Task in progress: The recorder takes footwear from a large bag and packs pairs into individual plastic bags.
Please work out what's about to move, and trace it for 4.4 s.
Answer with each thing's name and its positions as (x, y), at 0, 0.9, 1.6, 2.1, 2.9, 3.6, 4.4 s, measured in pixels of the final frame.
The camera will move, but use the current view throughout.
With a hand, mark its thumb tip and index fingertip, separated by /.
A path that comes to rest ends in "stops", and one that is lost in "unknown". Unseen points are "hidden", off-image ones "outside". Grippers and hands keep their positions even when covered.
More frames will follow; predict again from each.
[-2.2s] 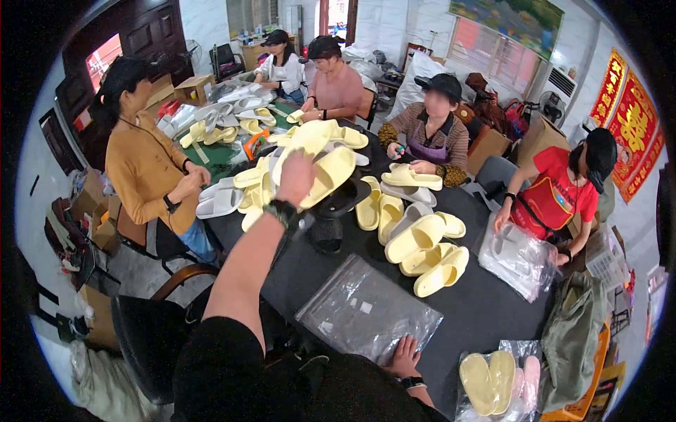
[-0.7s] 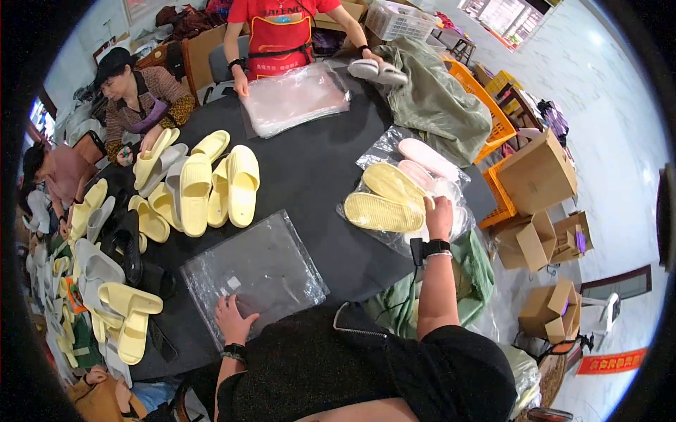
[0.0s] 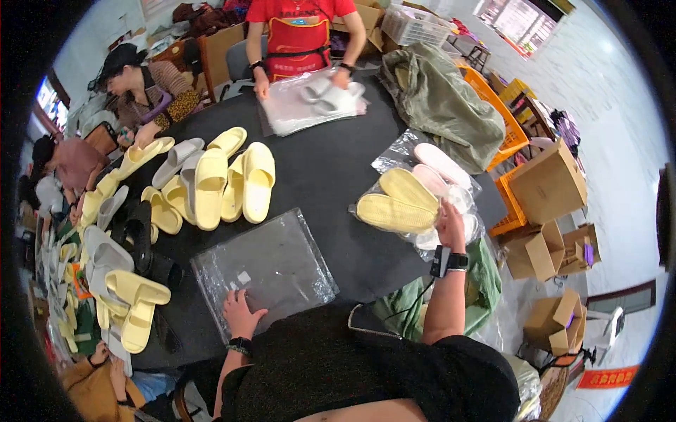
pair of yellow slippers: (399, 203) (317, 230) (238, 287) (247, 280) (262, 284) (269, 282) (272, 279)
clear plastic bag: (407, 207) (320, 226) (239, 286) (240, 286) (250, 290) (258, 285) (260, 277)
left hand: (264, 313)/(242, 292) (271, 311)/(250, 291) (185, 318)/(187, 312) (224, 302)/(206, 304) (220, 299)/(216, 301) (207, 278)/(218, 276) (189, 266)/(196, 266)
right hand: (444, 200)/(442, 205) (378, 178)/(387, 155) (311, 240)/(307, 227) (300, 294)/(306, 294) (319, 296)/(320, 291) (329, 303)/(327, 290) (303, 238)/(308, 237)

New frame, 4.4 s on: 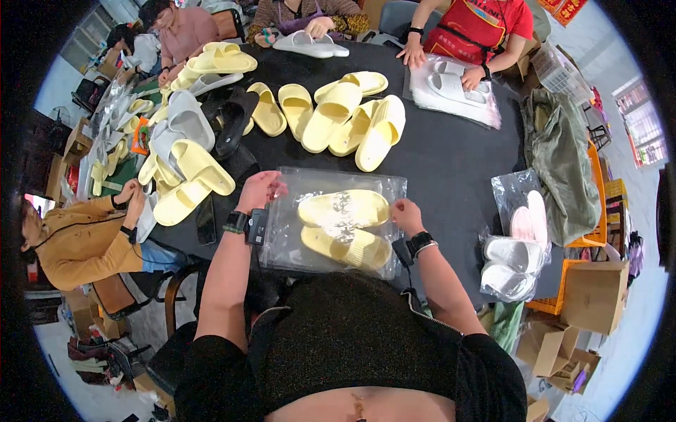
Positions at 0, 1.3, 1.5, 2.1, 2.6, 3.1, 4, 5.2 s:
pair of yellow slippers: (345, 227) (346, 223) (347, 224) (348, 223) (333, 220) (306, 222) (315, 221) (338, 223)
left hand: (273, 172)/(279, 176) (303, 222)/(302, 198) (315, 230)/(312, 197) (322, 222)/(309, 189) (302, 222)/(291, 190) (272, 224)/(267, 204) (311, 228)/(318, 215) (339, 224)/(339, 216)
right hand: (392, 207)/(395, 208) (399, 250)/(394, 203) (398, 250)/(395, 201) (395, 253)/(394, 200) (396, 253)/(394, 200) (391, 253)/(392, 197) (387, 262)/(385, 209) (380, 243)/(383, 208)

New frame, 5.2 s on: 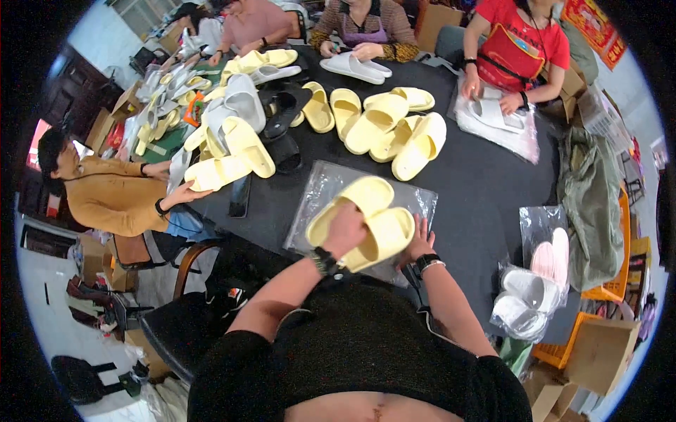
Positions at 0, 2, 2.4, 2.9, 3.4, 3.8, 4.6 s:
pair of yellow slippers: (361, 224) (244, 110) (238, 104) hidden hidden hidden hidden
left hand: (362, 225)/(364, 219) (215, 117)/(209, 104) (264, 131)/(259, 108) (448, 320)/(470, 318) (464, 361)/(473, 364) (457, 396)/(462, 402) outside
right hand: (399, 256)/(408, 221) (387, 260)/(408, 222) (415, 285)/(427, 272) (410, 385)/(416, 382) (345, 388)/(343, 387) (337, 388)/(335, 385) (297, 416)/(294, 413)

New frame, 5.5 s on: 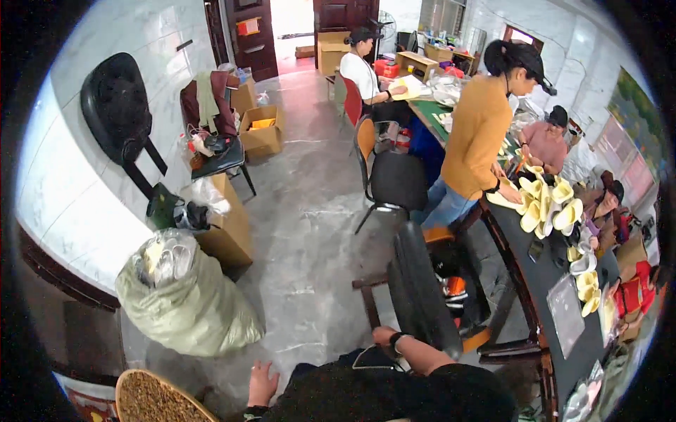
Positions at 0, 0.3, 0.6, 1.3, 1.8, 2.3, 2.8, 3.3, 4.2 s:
left hand: (279, 378)/(270, 364) (253, 329)/(246, 318) (238, 240)/(236, 232) (263, 149)/(262, 144) (276, 104)/(277, 102) (293, 86)/(294, 85) (302, 76)/(303, 77) (324, 76)/(324, 79) (341, 85)/(341, 88)
right hand: (376, 343)/(377, 340) (333, 289)/(335, 289) (358, 290)/(362, 291) (333, 162)/(335, 163) (333, 171)/(335, 174) (331, 122)/(332, 123) (321, 89)/(323, 91) (332, 85)/(332, 90) (334, 91)/(333, 92)

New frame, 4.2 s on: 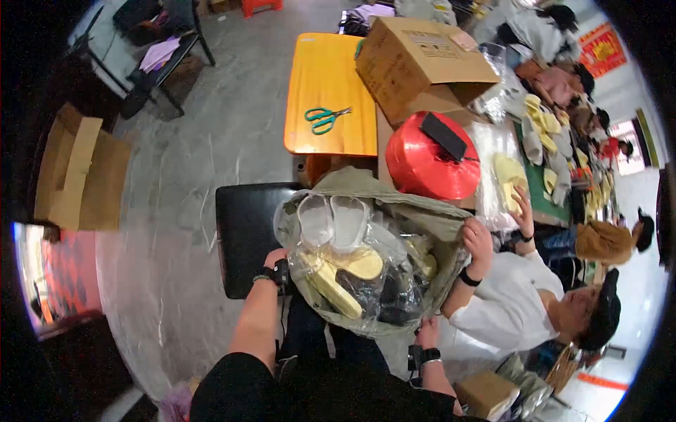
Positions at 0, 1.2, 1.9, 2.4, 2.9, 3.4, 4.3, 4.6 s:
large gray-green sack of packed slippers: (368, 255) (383, 276) (383, 336) (372, 332) (344, 344) (348, 374) outside outside
left hand: (295, 249)/(293, 248) (305, 272)/(308, 262) (319, 336)/(318, 326) (304, 330)/(304, 328) (259, 329)/(265, 325) (261, 374)/(266, 368) outside (373, 419)/(379, 411)
right hand: (426, 317)/(425, 318) (426, 340)/(425, 336) (392, 409)/(402, 398) (375, 405)/(384, 399) outside/(341, 419) outside outside outside

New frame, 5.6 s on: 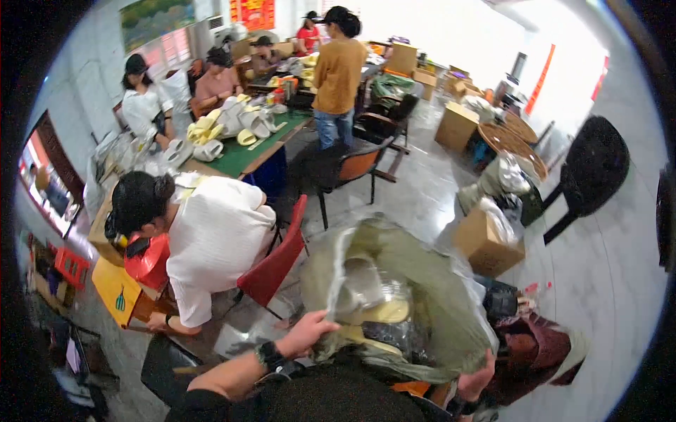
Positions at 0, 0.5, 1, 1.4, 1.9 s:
large gray-green sack of packed slippers: (393, 306) (436, 286) (404, 244) (421, 236) (434, 229)
left hand: (337, 328)/(342, 323) (406, 273)/(407, 274) (410, 253)/(412, 255) (447, 264)/(452, 265) (448, 250)/(450, 250)
right hand: (467, 357)/(483, 344) (472, 338)/(489, 328) (456, 292)/(468, 289) (464, 271)/(467, 271) (466, 251)/(460, 256)

